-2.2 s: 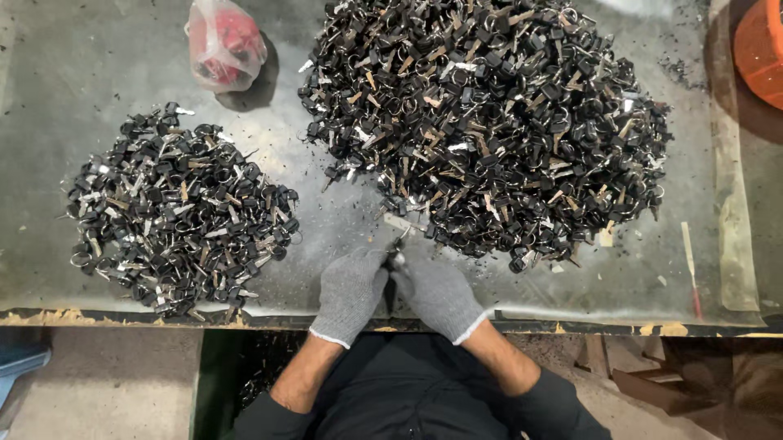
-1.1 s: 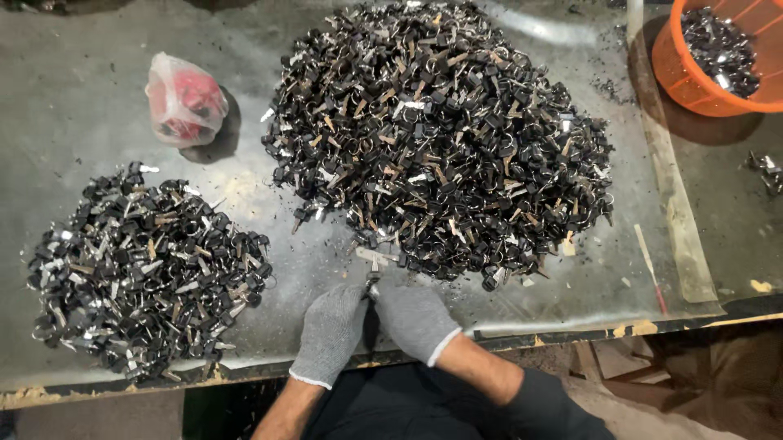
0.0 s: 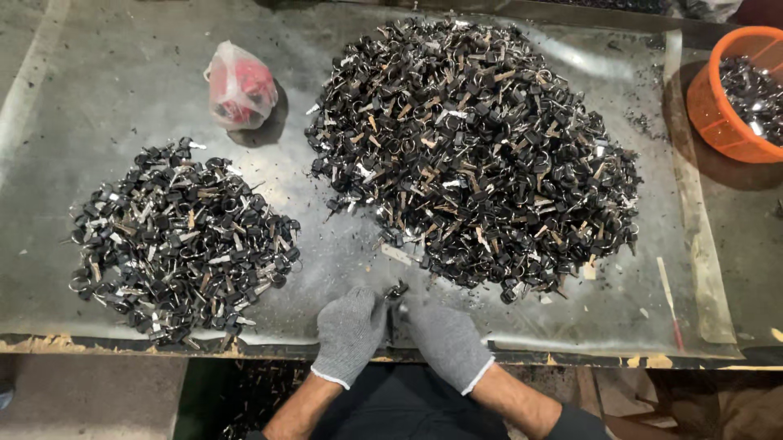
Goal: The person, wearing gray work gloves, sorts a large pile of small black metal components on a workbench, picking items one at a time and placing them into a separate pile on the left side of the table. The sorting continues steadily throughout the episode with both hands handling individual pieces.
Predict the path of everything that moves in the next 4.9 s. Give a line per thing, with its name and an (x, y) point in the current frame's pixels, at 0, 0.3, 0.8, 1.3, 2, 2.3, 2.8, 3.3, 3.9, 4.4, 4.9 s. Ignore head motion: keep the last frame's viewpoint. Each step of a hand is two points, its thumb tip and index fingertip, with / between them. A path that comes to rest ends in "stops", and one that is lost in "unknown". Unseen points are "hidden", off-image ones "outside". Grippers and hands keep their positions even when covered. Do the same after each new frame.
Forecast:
small metal trimming tool: (403, 307) (398, 300) (405, 298) (403, 296) (413, 304) (410, 295) (411, 291) (411, 298) (409, 287) (407, 278) (403, 283)
left hand: (383, 305)/(375, 306) (383, 308)/(382, 308) (388, 307)/(384, 303) (340, 204)/(332, 189) (391, 297)/(389, 280) (388, 296)/(388, 287) (392, 296)/(386, 289) (392, 299)/(386, 284) (382, 292)/(384, 285) (384, 290)/(385, 278) (386, 287)/(388, 278)
right hand: (413, 322)/(415, 300) (396, 315)/(408, 290) (409, 304)/(420, 261) (404, 309)/(412, 282) (415, 312)/(418, 304) (414, 310)/(416, 267) (409, 305)/(416, 269) (407, 311)/(416, 287) (412, 293)/(411, 279) (401, 287)/(405, 269) (409, 291)/(419, 280)

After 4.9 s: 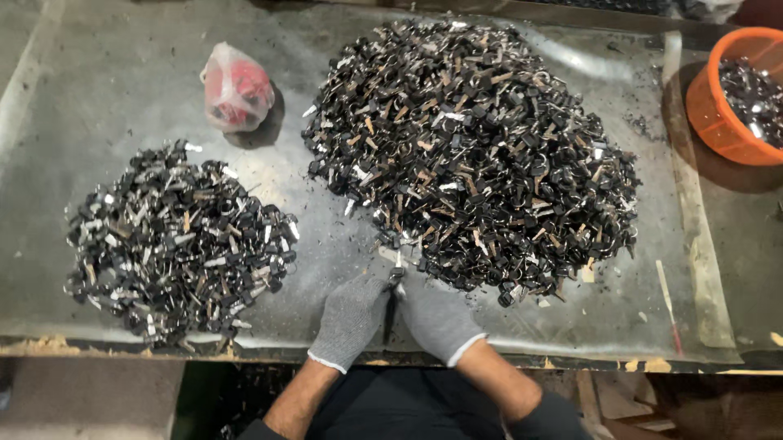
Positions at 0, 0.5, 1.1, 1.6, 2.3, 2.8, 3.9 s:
right hand: (406, 298)/(417, 286) (396, 307)/(405, 282) (400, 288)/(413, 282) (391, 303)/(401, 285) (400, 303)/(410, 286) (401, 304)/(408, 279) (403, 290)/(412, 283)

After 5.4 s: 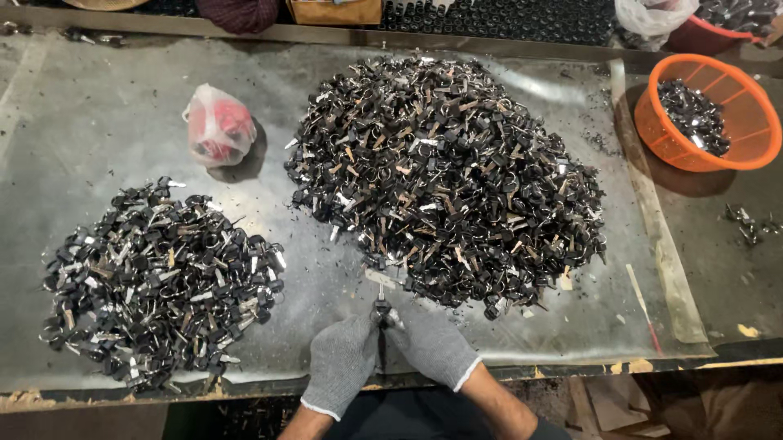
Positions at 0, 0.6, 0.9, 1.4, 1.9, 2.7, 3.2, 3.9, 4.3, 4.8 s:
black-headed keys on a ring: (380, 307) (385, 308) (385, 305) (383, 308) (387, 327) (374, 306) (374, 305) (376, 306) (376, 302) (382, 308)
small metal trimming tool: (393, 317) (393, 324) (383, 329) (394, 320) (395, 347) (390, 328) (387, 323) (386, 314) (377, 324) (388, 334)
left hand: (372, 334)/(375, 319) (369, 335)/(368, 325) (374, 336)/(368, 336) (373, 332)/(368, 330) (379, 327)/(393, 311) (371, 326)/(364, 313) (367, 330)/(368, 320) (366, 329)/(363, 296) (362, 332)/(370, 309) (368, 336)/(363, 334)
right hand: (393, 338)/(388, 293) (392, 340)/(399, 283) (397, 334)/(405, 293) (387, 335)/(389, 305) (399, 365)/(407, 343) (388, 342)/(401, 329) (388, 335)/(394, 320) (387, 328)/(395, 319) (381, 339)/(387, 312) (399, 349)/(403, 308)

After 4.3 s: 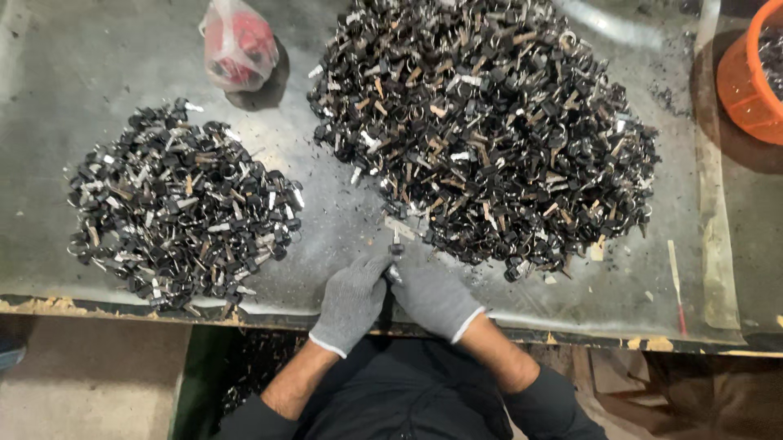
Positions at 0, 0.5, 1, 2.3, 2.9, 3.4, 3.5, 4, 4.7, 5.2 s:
small metal trimming tool: (394, 273) (404, 284) (405, 272) (401, 280) (408, 271) (412, 278) (414, 273) (409, 267) (403, 268) (403, 275)
left hand: (378, 279)/(388, 257) (384, 284)/(379, 281) (387, 282)/(379, 283) (376, 225)/(366, 207) (386, 274)/(389, 258) (384, 276)/(379, 242) (387, 274)/(388, 259) (381, 279)/(390, 264) (385, 276)/(389, 265) (380, 280)/(383, 253)
right hand: (397, 287)/(405, 262) (414, 300)/(422, 260) (401, 292)/(411, 272) (396, 293)/(397, 254) (401, 282)/(409, 248) (417, 287)/(411, 245) (413, 286)/(421, 279) (402, 283)/(413, 268) (411, 271)/(416, 249) (410, 282)/(421, 258)

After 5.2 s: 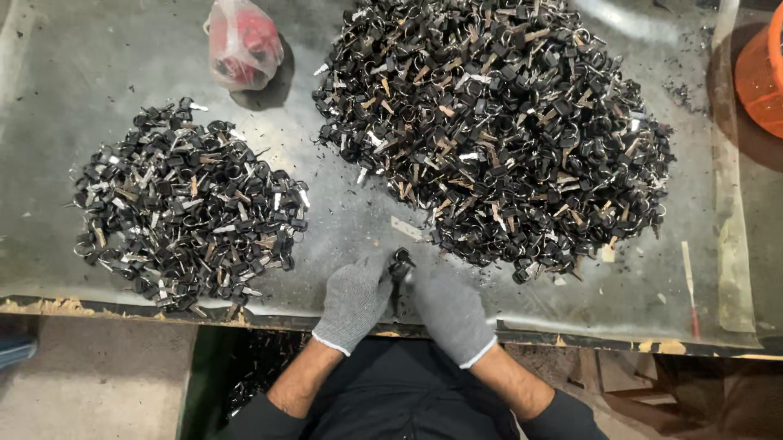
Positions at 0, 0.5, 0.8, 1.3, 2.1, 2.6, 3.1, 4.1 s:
small metal trimming tool: (410, 276) (417, 261) (416, 280) (405, 273) (402, 275) (409, 278) (416, 281) (398, 268)
left hand: (386, 281)/(389, 254) (388, 278)/(388, 260) (387, 285)/(384, 274) (384, 281)/(389, 259) (389, 282)/(392, 270) (410, 272)/(400, 251) (391, 276)/(382, 243) (379, 282)/(386, 250)
right hand: (417, 283)/(428, 259) (410, 271)/(419, 249) (415, 293)/(426, 286) (402, 293)/(402, 281) (411, 289)/(419, 271) (421, 307)/(425, 257) (411, 299)/(423, 286) (395, 287)/(401, 272)

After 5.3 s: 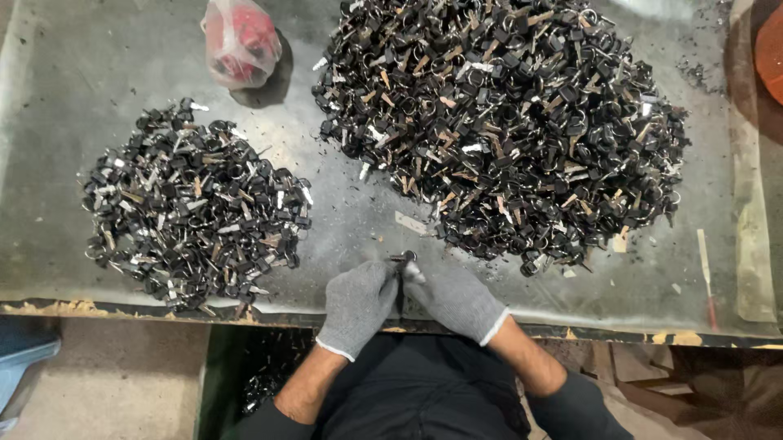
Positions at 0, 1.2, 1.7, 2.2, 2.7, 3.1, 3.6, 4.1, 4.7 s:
black-headed keys on a ring: (404, 258) (410, 244) (410, 247) (409, 244) (407, 243) (407, 242) (409, 241) (414, 240) (408, 242)
small metal trimming tool: (412, 270) (431, 267) (416, 262) (422, 262) (420, 259) (421, 254) (412, 260) (418, 255) (425, 247)
left hand: (393, 277)/(389, 275) (403, 270)/(405, 246) (402, 268)/(401, 260) (399, 266)/(399, 255) (397, 269)/(402, 256) (395, 266)/(401, 251) (394, 266)/(402, 258) (398, 266)/(403, 246) (396, 266)/(396, 235)
right hand: (407, 288)/(420, 270) (429, 281)/(441, 257) (431, 269)/(435, 229) (427, 276)/(425, 242) (423, 274)/(431, 235) (415, 272)/(417, 242) (415, 270)/(425, 248) (415, 275)/(426, 254) (425, 263)/(436, 257)

